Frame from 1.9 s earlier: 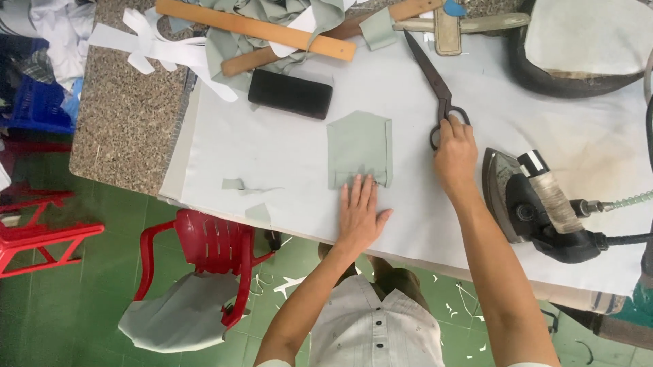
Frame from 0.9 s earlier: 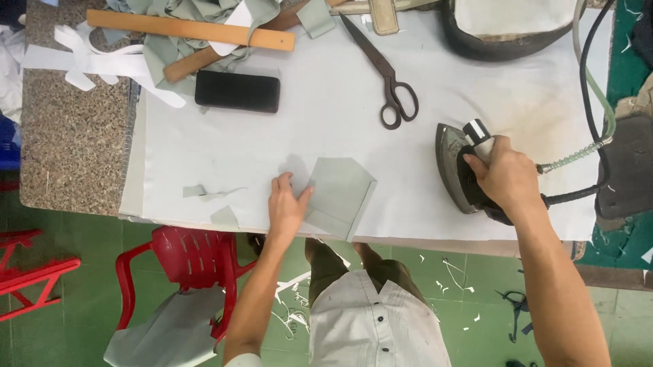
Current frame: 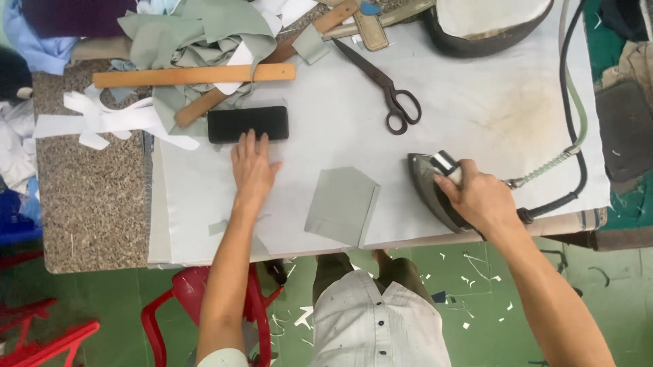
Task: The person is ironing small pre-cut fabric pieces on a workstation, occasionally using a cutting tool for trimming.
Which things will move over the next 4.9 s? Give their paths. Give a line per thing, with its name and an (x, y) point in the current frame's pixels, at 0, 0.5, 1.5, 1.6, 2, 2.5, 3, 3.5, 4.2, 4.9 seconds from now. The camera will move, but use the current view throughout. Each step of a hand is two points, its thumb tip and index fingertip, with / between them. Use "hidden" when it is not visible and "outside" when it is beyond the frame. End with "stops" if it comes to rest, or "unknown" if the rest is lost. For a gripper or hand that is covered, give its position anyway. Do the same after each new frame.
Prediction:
steam iron: (457, 194) (386, 196) (404, 145) (422, 142) (466, 166) (468, 167) (472, 167) (472, 167) (472, 167) (443, 182)
black rectangular block: (248, 124) (257, 160) (363, 203) (360, 190) (360, 188) (352, 111) stops
left hand: (276, 164)/(264, 137) (272, 173)/(263, 145) (364, 221)/(385, 205) (361, 212)/(382, 194) (362, 208)/(379, 191) (362, 130)/(370, 107) (366, 189)/(368, 169) (353, 174)/(358, 177) (366, 216)/(369, 194) (366, 215)/(370, 195)
right hand: (438, 179)/(463, 172) (357, 189)/(379, 178) (382, 134)/(401, 121) (400, 131)/(421, 122) (448, 159)/(468, 149) (456, 162)/(473, 147) (395, 194)/(399, 184) (379, 195)/(380, 189) (420, 184)/(409, 176) (420, 178)/(441, 165)

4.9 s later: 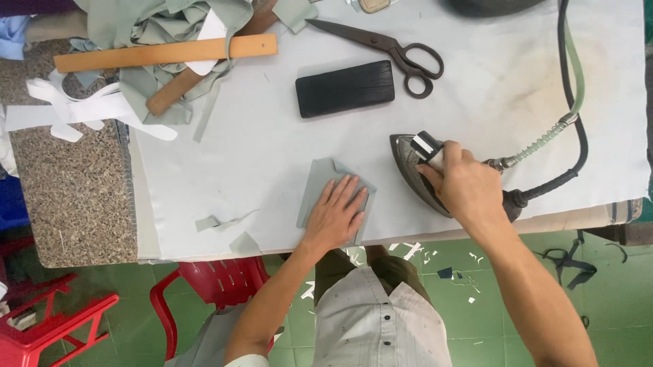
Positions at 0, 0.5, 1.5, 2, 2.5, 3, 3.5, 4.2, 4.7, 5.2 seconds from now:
steam iron: (451, 177) (444, 170) (464, 199) (452, 199) (441, 198) (437, 198) (433, 196) (425, 189) (402, 172) (394, 172)
left hand: (364, 211)/(368, 189) (363, 212)/(368, 188) (374, 218)/(372, 185) (375, 215)/(374, 183) (375, 213)/(374, 183) (373, 213)/(374, 183) (365, 211)/(361, 179) (361, 207)/(354, 174) (357, 201)/(346, 170) (330, 142)/(320, 117)
right hand: (424, 172)/(450, 156) (466, 212)/(461, 179) (438, 211)/(453, 182) (425, 215)/(441, 188) (415, 217)/(430, 189) (413, 213)/(426, 189) (409, 211)/(424, 187) (401, 205)/(416, 181) (376, 187)/(393, 163) (363, 177)/(386, 162)

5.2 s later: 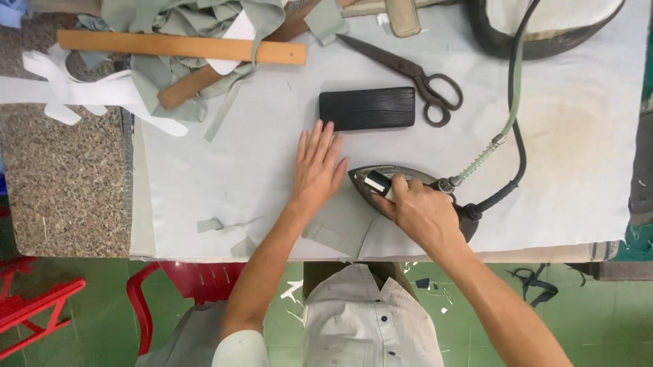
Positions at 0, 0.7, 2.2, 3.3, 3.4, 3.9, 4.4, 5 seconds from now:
steam iron: (410, 199) (409, 199) (408, 200) (408, 201) (406, 200) (408, 197) (463, 224) (472, 180)
black rectangular block: (367, 108) (327, 111) (307, 122) (266, 200) (264, 202) (277, 161) (356, 178) (361, 180)
left hand: (346, 159)/(341, 134) (326, 135)/(333, 106) (313, 143)/(299, 115) (281, 220)/(265, 200) (286, 212)/(260, 191) (299, 171)/(281, 144) (357, 200)/(384, 177) (355, 202)/(381, 175)
right hand: (378, 200)/(403, 187) (376, 205)/(401, 192) (376, 206)/(401, 188) (385, 207)/(395, 178) (384, 204)/(390, 177) (383, 203)/(400, 186) (445, 231)/(458, 211) (471, 198)/(492, 172)

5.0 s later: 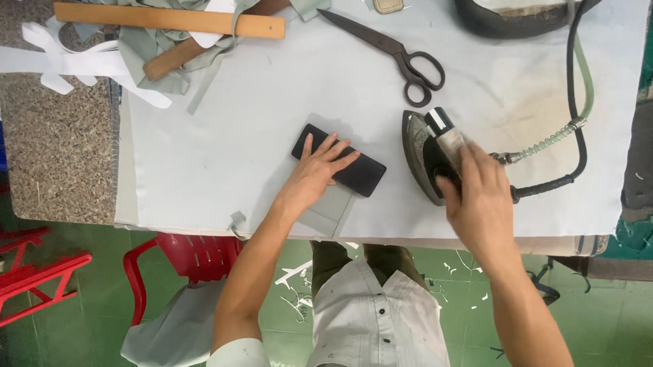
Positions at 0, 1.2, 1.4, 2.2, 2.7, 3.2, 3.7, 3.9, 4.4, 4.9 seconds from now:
gray-green fabric pocket piece: (324, 200) (324, 195) (325, 194) (302, 214) (292, 207) (322, 197) (324, 198) (325, 197) (320, 187) (318, 186)
black rectangular block: (339, 160) (262, 96) stops
left hand: (331, 182)/(358, 155) (289, 198)/(275, 187) (298, 202)/(290, 204) (288, 231)/(298, 226) (287, 197)/(282, 189) (339, 165)/(338, 162) (334, 165)/(334, 163) (326, 163)/(333, 158) (341, 216)/(332, 188) (347, 207)/(342, 178)
right hand: (440, 178)/(462, 151) (439, 154)/(464, 133) (438, 155)/(463, 135) (305, 227)/(321, 169) (303, 217)/(315, 208) (345, 193)/(357, 175) (359, 182)/(360, 176) (358, 186)/(352, 182) (357, 194)/(349, 181) (356, 196)/(349, 180)

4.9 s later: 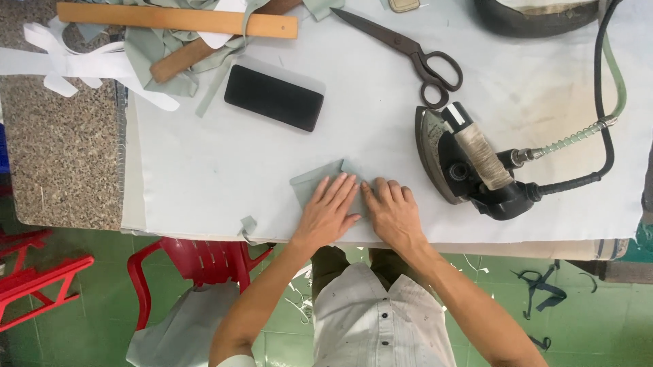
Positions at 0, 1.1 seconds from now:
right hand: (372, 202)/(364, 185) (451, 154)/(480, 139)

